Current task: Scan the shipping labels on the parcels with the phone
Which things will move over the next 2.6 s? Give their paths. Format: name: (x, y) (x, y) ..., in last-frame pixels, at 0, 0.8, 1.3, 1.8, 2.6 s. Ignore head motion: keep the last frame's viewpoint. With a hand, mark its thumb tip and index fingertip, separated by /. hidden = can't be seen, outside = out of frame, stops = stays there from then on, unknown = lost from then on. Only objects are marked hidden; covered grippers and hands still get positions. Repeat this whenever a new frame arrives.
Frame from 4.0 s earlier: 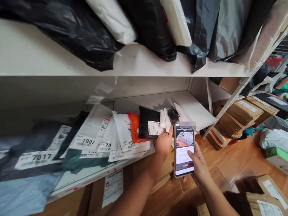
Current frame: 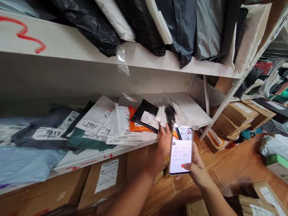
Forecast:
smartphone: (181, 150) (184, 153) (189, 152) (201, 144) (187, 144)
right hand: (181, 167)/(185, 139) (183, 174)/(187, 140) (191, 168)/(194, 140) (202, 155)/(204, 135) (192, 142)/(186, 133)

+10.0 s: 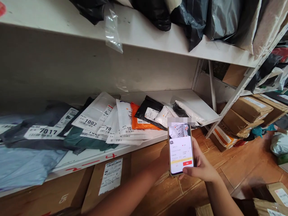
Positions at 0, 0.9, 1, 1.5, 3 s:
smartphone: (181, 148) (191, 151) (194, 152) (211, 142) (212, 143)
right hand: (180, 175)/(182, 137) (192, 175)/(192, 142) (195, 175)/(194, 142) (220, 160)/(214, 133) (219, 156)/(212, 135)

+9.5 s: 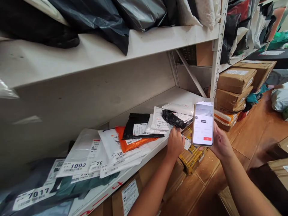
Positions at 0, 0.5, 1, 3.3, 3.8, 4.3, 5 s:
smartphone: (203, 123) (203, 124) (204, 123) (176, 137) (169, 145) (196, 126) (198, 138)
small crumpled black parcel: (174, 119) (174, 119) (172, 117) (161, 112) (168, 105) stops
long white plastic parcel: (178, 109) (178, 109) (178, 109) (178, 109) (184, 103) (183, 102) (178, 111)
left hand: (182, 135)/(178, 127) (181, 135)/(179, 128) (177, 120)/(171, 116) (165, 132)/(163, 126) (188, 119)/(194, 108) (171, 122)/(176, 117) (158, 124)/(165, 121)
right hand: (213, 127)/(203, 116) (211, 128)/(202, 116) (210, 126)/(205, 117) (179, 154)/(175, 127) (176, 164)/(168, 136) (201, 135)/(192, 117) (211, 125)/(189, 126)

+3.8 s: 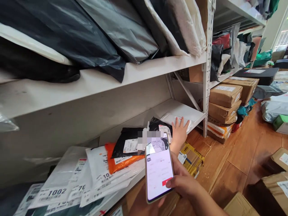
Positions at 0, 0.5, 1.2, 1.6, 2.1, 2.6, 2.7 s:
smartphone: (159, 167) (187, 145) (188, 157) stops
long white plastic parcel: (176, 121) (174, 121) (170, 129) stops
left hand: (183, 133)/(188, 122) (165, 137)/(170, 132) (151, 140)/(159, 136) stops
right hand: (165, 189)/(159, 156) (191, 155)/(184, 135) (200, 144)/(181, 144) (200, 147)/(181, 145) (202, 146)/(180, 144) (199, 170)/(184, 145) (200, 172)/(183, 145)

